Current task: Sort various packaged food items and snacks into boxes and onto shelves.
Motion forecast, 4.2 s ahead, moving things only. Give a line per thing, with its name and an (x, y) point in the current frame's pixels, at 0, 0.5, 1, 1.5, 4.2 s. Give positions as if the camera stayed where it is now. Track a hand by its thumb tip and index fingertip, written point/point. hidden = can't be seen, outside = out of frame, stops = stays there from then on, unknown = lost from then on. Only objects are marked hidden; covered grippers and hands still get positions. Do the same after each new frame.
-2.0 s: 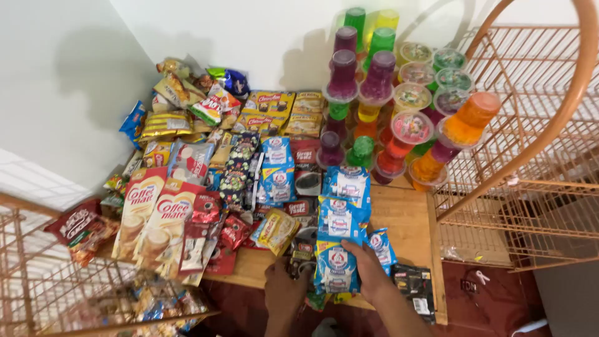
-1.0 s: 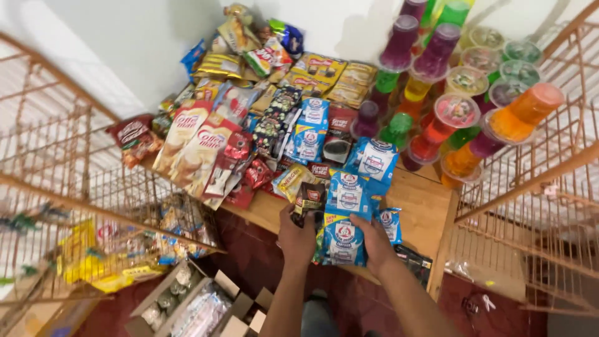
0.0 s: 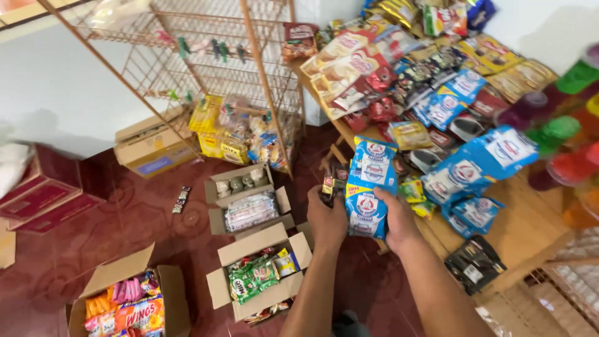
blue Bear Brand milk sachet bundle: (370, 187) (319, 219) (295, 238) (282, 251) (245, 257)
brown Great Taste coffee sachets: (334, 181) (260, 238) (216, 275) (220, 274) (265, 323)
left hand: (338, 192)/(323, 184) (265, 249)/(249, 244) (218, 286)/(207, 280) (220, 283)/(214, 280) (257, 335)/(252, 331)
right hand: (378, 189)/(369, 184) (301, 237)/(301, 216) (267, 258)/(267, 241) (256, 254)/(258, 238) (231, 252)/(227, 239)

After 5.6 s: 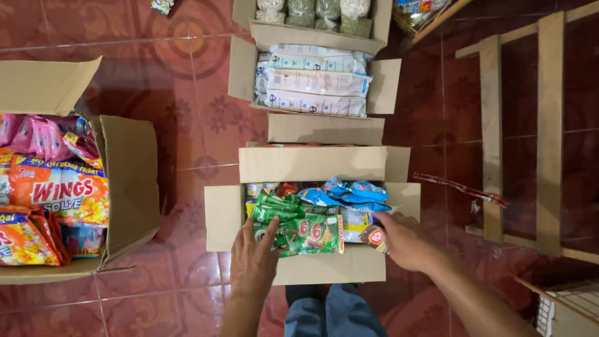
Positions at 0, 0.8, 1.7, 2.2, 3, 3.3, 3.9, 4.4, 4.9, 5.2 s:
brown Great Taste coffee sachets: (375, 238) (354, 240) hidden hidden hidden hidden hidden hidden hidden hidden
left hand: (280, 251)/(275, 217) (301, 267)/(290, 234) unknown
right hand: (384, 234)/(376, 212) (368, 237)/(349, 220) (434, 303)/(444, 287) unknown

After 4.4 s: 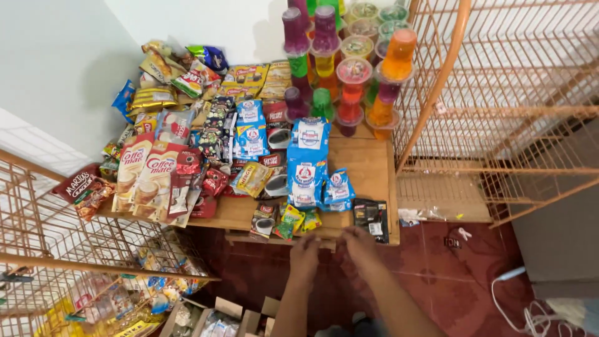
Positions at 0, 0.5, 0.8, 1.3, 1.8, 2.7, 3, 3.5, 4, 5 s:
brown Great Taste coffee sachets: (264, 220) (263, 212) (265, 214) (267, 218) (271, 229) (324, 212) (310, 217) (260, 273) outside outside
black coffee sachet pack: (371, 220) (363, 216) (366, 216) (367, 216) (374, 214) (363, 205) (348, 205) (293, 239) (250, 302) outside
left hand: (318, 241)/(317, 237) (258, 217)/(254, 215) (263, 222)/(244, 212) (264, 227)/(256, 225) (274, 237)/(270, 231) (328, 226)/(318, 216) (315, 230)/(304, 219) (267, 288)/(251, 284) outside outside
right hand: (343, 234)/(340, 232) (365, 215)/(375, 215) (365, 224)/(386, 218) (370, 225)/(386, 217) (376, 227)/(384, 227) (364, 215)/(365, 209) (349, 214)/(353, 206) (295, 247)/(297, 236) (257, 310)/(256, 297) outside

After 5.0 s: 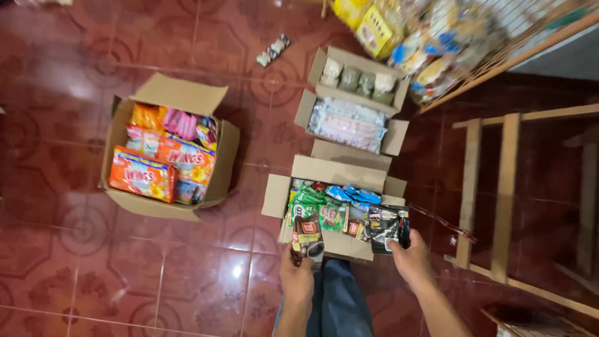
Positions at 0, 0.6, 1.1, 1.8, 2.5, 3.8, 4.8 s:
brown Great Taste coffee sachets: (307, 239) (299, 211) (296, 198) (302, 174) (274, 128) (299, 144) (299, 144)
black coffee sachet pack: (388, 228) (338, 178) (332, 174) (340, 168) stops
open cardboard box with green Milo packs: (333, 210) (333, 210) (333, 210) (333, 210) (333, 210) (308, 214) (336, 206)
left hand: (310, 259)/(301, 240) (303, 239)/(292, 224) (299, 225)/(287, 214) (307, 207)/(298, 195) (283, 185)/(266, 174) (271, 200)/(253, 192) (277, 178)/(274, 180)
right hand: (390, 241)/(396, 234) (351, 190)/(348, 181) (346, 179)/(348, 177) (307, 187)/(306, 182) (288, 148)/(285, 141) (329, 170)/(334, 154) (389, 196)/(391, 200)

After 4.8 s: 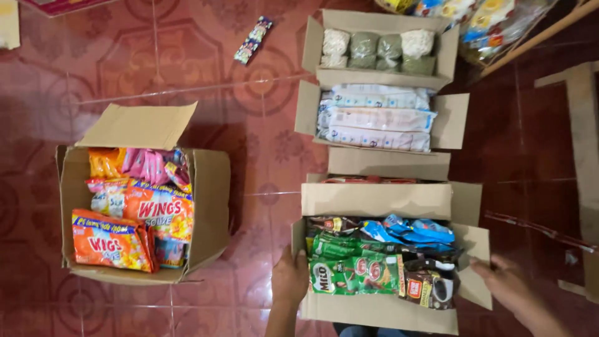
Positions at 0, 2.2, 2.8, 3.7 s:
open cardboard box with green Milo packs: (384, 260) (250, 139) (355, 216) (355, 216)
left hand: (300, 251)/(296, 251) (252, 217)/(255, 216) (249, 251)/(239, 250) (332, 265)/(334, 252)
right hand: (473, 261)/(473, 262) (285, 111)/(283, 109) (346, 170)/(351, 161) (404, 260)/(408, 256)

